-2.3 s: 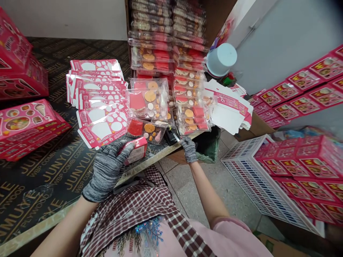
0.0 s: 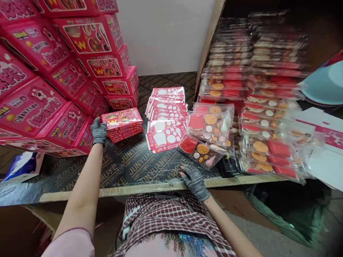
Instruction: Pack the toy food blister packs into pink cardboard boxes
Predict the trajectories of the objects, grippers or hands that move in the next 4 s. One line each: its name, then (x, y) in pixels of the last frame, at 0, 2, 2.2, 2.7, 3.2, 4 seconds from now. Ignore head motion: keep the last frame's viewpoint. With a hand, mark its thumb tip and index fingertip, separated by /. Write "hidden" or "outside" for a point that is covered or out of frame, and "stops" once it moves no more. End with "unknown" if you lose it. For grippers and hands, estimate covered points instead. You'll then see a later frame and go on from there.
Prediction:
pink cardboard toy box: (166, 138) (154, 160) (141, 158) (138, 161) (141, 161) (153, 165)
toy food blister pack: (200, 151) hidden (195, 152) (183, 174) (181, 185) hidden
left hand: (104, 118)/(103, 115) (166, 170)/(164, 148) (156, 164)/(150, 143) (150, 171)/(149, 148) (153, 176)/(156, 155) (166, 182)/(169, 158)

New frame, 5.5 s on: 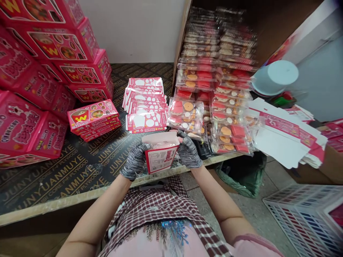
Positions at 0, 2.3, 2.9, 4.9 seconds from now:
pink cardboard toy box: (161, 153) (165, 156) (168, 156) (154, 155)
right hand: (176, 138)/(171, 133) (209, 156)/(202, 158) (179, 162)/(171, 159) unknown

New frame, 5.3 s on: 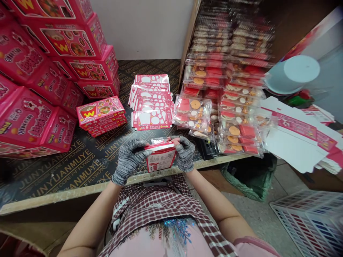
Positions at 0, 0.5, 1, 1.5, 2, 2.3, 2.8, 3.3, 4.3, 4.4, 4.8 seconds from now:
pink cardboard toy box: (160, 156) (163, 157) (174, 152) (174, 152) (176, 151) (176, 151) (177, 150) (159, 151) (97, 107) stops
pink cardboard toy box: (153, 119) (153, 119) (153, 119) (153, 119) (153, 119) (153, 119) (153, 119) (153, 119) (152, 117) (152, 118) (150, 129)
left hand: (151, 149)/(148, 146) (156, 157)/(158, 154) (164, 153)/(173, 148) (165, 154)/(172, 148) (168, 152)/(174, 147) (169, 154)/(174, 145) (174, 151)/(172, 149) (148, 148)/(145, 132) (153, 122)/(148, 111) (156, 123)/(147, 111) (147, 124)/(141, 122)
right hand: (174, 141)/(171, 144) (171, 156)/(170, 154) (214, 149)/(217, 151) (217, 153)/(218, 156) (206, 155)/(197, 152) (186, 157)/(172, 154) (179, 155)/(179, 163) (171, 156)/(166, 149) (178, 153)/(177, 148) (179, 153)/(178, 150) (177, 153)/(181, 145)

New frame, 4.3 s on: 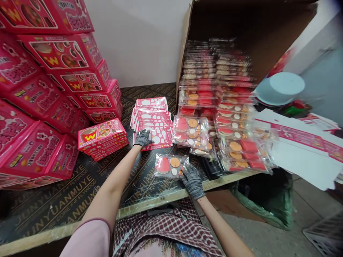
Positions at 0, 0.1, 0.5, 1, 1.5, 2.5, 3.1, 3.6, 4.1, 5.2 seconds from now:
pink cardboard toy box: (153, 138) (153, 139) (152, 151) (139, 174) (143, 184) (125, 183) (129, 176) (142, 182) (140, 179) (165, 164)
toy food blister pack: (171, 166) (173, 168) (175, 170) (179, 179) (179, 179) (172, 170) (175, 171) (181, 208) hidden hidden
left hand: (154, 142)/(149, 132) (157, 143)/(149, 131) (148, 145)/(143, 144) (131, 164)/(130, 165) (135, 168)/(133, 172) (143, 187)/(138, 163) (145, 185)/(138, 160) (149, 195)/(157, 177) (155, 194)/(154, 166) (156, 171)/(156, 161)
right hand: (181, 174)/(181, 168) (183, 174)/(182, 171) (180, 174)/(184, 165) (162, 163)/(169, 147) (165, 168)/(162, 154) (168, 178)/(167, 155) (174, 161)/(169, 151) (168, 188)/(168, 188) (166, 173)/(163, 153) (173, 170)/(169, 157)

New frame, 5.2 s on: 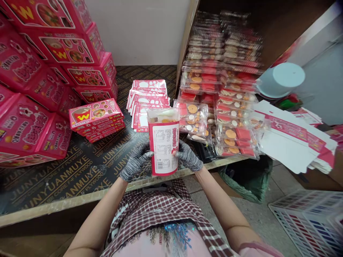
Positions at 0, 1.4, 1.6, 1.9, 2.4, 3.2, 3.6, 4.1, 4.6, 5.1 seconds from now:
pink cardboard toy box: (164, 145) (164, 151) (162, 153) (160, 156) (159, 158) (169, 154) (174, 152) stops
left hand: (154, 152)/(154, 143) (160, 154)/(156, 146) (148, 144)/(156, 145) (150, 148)/(151, 142) (154, 149)/(152, 147) unknown
right hand: (171, 152)/(167, 141) (176, 129)/(173, 132) (169, 140)/(169, 136) (176, 141)/(168, 138) (170, 144)/(169, 146) (214, 154)/(215, 155) (216, 152)/(217, 157) (217, 157)/(214, 161) (184, 157)/(174, 154) (174, 161)/(170, 172)

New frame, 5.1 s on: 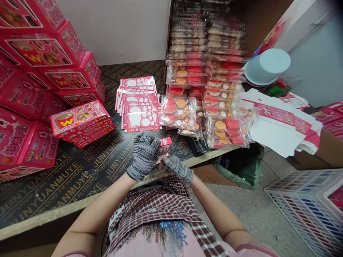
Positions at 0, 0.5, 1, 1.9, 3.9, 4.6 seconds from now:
pink cardboard toy box: (162, 150) (159, 145) (151, 151) (154, 157) (159, 154) (160, 148)
left hand: (159, 146)/(159, 145) (145, 156)/(143, 151) (135, 144)/(146, 143) (144, 162)/(146, 159) (150, 148)/(159, 141) (155, 149)/(158, 146)
right hand: (162, 159)/(160, 170) (178, 127)/(172, 127) (160, 138)/(154, 135) (163, 144)/(162, 146) (208, 151)/(200, 150) (167, 151)/(167, 156)

